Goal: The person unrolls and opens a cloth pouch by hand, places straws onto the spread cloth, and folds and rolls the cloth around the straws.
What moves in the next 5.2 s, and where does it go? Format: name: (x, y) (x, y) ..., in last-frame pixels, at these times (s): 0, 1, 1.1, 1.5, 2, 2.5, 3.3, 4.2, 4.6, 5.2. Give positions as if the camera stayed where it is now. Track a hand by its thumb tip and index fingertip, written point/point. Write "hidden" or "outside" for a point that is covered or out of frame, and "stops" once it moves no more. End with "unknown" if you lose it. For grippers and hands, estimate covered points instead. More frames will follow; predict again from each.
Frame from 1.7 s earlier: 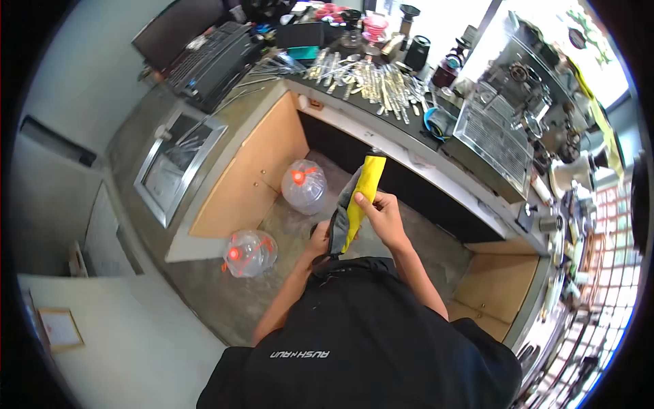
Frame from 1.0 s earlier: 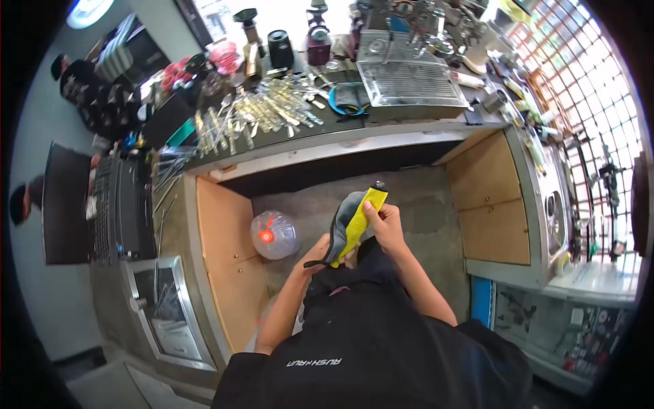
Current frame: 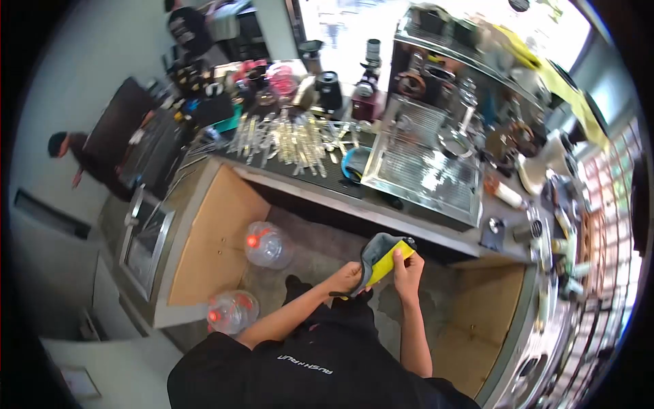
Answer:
yellow and grey cloth: (380, 261) (227, 365) (221, 378) (206, 380) (186, 353) (169, 344) (137, 353) (119, 318) (111, 297) (98, 273)
bunch of wrapped straws: (411, 242) (223, 344) (212, 355) (197, 358) hidden hidden hidden hidden hidden hidden
left hand: (372, 274)/(376, 283) (238, 370)/(246, 367) (233, 383)/(241, 379) (226, 385)/(226, 382) (196, 368)/(195, 363) (179, 358)/(180, 357) (146, 361)/(148, 363) (121, 322)/(122, 325) (116, 306)/(116, 307) (101, 279)/(103, 283)
right hand: (395, 249)/(393, 252) (218, 365)/(219, 364) (208, 373)/(210, 371) (183, 382)/(190, 382) (169, 345)/(178, 350) (159, 335)/(164, 340) (129, 349)/(131, 350) (116, 315)/(118, 315) (107, 291)/(108, 293) (94, 269)/(96, 270)

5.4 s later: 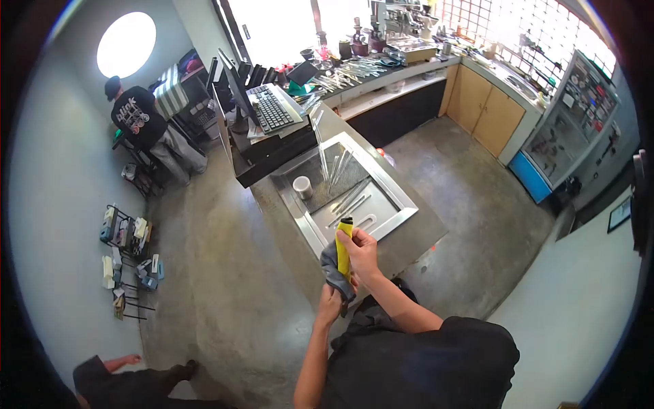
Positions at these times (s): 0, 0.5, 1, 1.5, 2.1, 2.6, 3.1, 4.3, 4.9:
yellow and grey cloth: (338, 261) (299, 260) (244, 237) (211, 196) (180, 173) (190, 137) (192, 109) (192, 93) (197, 94)
left hand: (341, 283)/(349, 283) (295, 283)/(303, 280) (245, 238)/(258, 239) (224, 207)/(222, 196) (184, 184)/(189, 176) (194, 149)/(195, 144) (196, 120)/(199, 119) (188, 94)/(198, 93) (189, 93)/(199, 88)
right hand: (340, 232)/(340, 238) (312, 241)/(306, 243) (252, 213)/(254, 224) (209, 180)/(216, 178) (181, 150)/(178, 154) (188, 125)/(189, 125) (191, 102)/(195, 99) (194, 88)/(197, 85) (207, 83)/(209, 83)

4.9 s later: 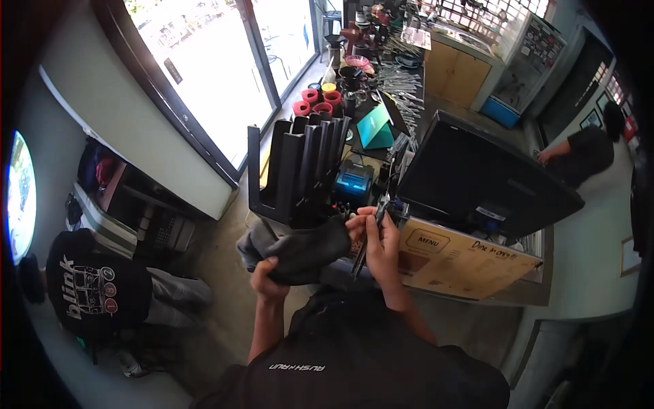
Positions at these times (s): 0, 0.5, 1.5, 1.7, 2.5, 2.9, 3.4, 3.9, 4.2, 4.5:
yellow and grey cloth: (294, 251) (266, 245) (286, 251) (280, 266) (497, 352) (533, 365) (565, 329) (586, 295) (585, 277) (586, 279)
bunch of wrapped straws: (372, 231) (348, 230) (310, 237) (308, 240) (321, 245) (321, 245) hidden hidden hidden hidden
left hand: (269, 263)/(268, 230) (276, 250)/(267, 232) (298, 264)/(295, 245) (290, 285)/(290, 264) (496, 350)/(504, 333) (546, 342)/(537, 343) (573, 308)/(574, 310) (583, 274)/(585, 273) (581, 259)/(582, 257) (582, 264)/(580, 264)
right hand: (370, 215)/(358, 211) (342, 223)/(342, 217) (316, 237)/(317, 233) (316, 241)/(316, 226) (503, 368)/(499, 355) (536, 376)/(533, 378) (564, 346)/(565, 349) (588, 309)/(587, 310) (592, 280)/(589, 284) (595, 273)/(592, 274)

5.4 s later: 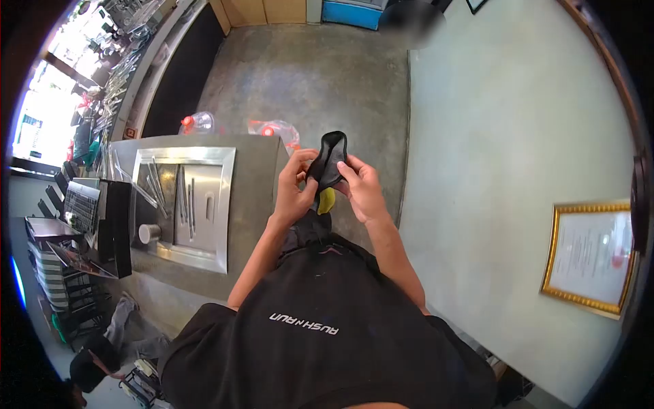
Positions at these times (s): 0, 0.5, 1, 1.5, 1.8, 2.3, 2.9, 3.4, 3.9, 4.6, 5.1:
yellow and grey cloth: (329, 166) (318, 84) (334, 22) outside outside outside outside outside outside (135, 34) (134, 54)
left hand: (311, 179)/(315, 159) (317, 85)/(315, 75) (326, 8)/(327, 6) outside outside outside outside outside outside (130, 37)/(126, 40) (129, 56)/(126, 60)
right hand: (339, 164)/(331, 157) (337, 73)/(328, 72) (348, 8)/outside outside outside outside outside outside outside (127, 20)/(129, 19) (122, 39)/(124, 40)

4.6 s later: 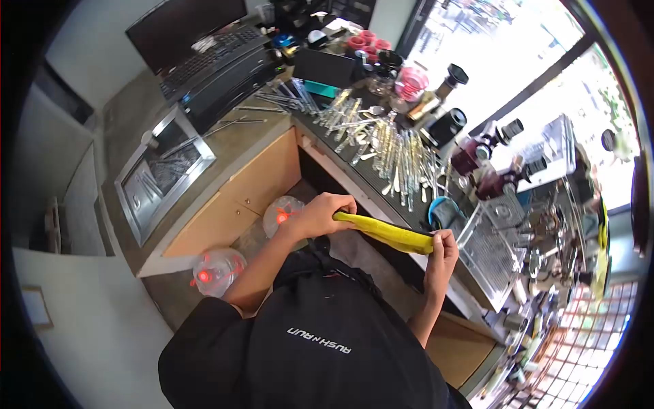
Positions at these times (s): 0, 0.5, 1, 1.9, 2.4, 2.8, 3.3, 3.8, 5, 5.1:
yellow and grey cloth: (386, 233) (336, 212) (403, 125) (393, 139) (393, 138) (393, 138) (393, 138) (393, 138) (391, 146) (390, 148)
single wrapped straw: hidden hidden hidden hidden hidden (434, 181) (451, 175) (453, 164) (387, 151) (384, 155)
left hand: (350, 225)/(352, 213) (296, 208)/(291, 199) (375, 94)/(373, 84) (418, 165)/(424, 162) (434, 178)/(439, 172) (410, 189)/(421, 191) (445, 174)/(449, 175) (445, 163)/(451, 162) (372, 163)/(376, 147) (368, 165)/(374, 151)
right hand: (434, 234)/(433, 240) (370, 206)/(376, 207) (454, 116)/(455, 113) (499, 136)/(475, 122) (458, 138)/(457, 128) (445, 175)/(448, 175) (456, 175)/(456, 176) (452, 167)/(454, 167) (409, 171)/(419, 172) (405, 174)/(416, 174)

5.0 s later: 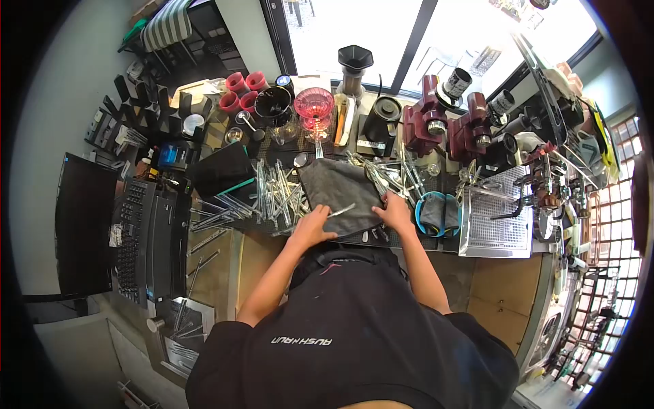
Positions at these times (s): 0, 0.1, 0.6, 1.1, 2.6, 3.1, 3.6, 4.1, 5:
yellow and grey cloth: (340, 194) (340, 195) (337, 195) (346, 182) (344, 201) stops
single wrapped straw: (340, 211) (340, 216) (340, 224) hidden (331, 206) (332, 190) (331, 198) (328, 199) (343, 165)
left hand: (335, 235)/(328, 216) (333, 238)/(328, 220) (327, 242)/(329, 223) (318, 185)/(315, 182) (324, 220)/(323, 205) (320, 203)/(323, 189) (319, 210)/(323, 198) (317, 208)/(321, 198) (325, 180)/(331, 168)
right hand: (373, 209)/(384, 200) (372, 212)/(382, 202) (372, 208)/(381, 203) (380, 188)/(384, 186) unknown

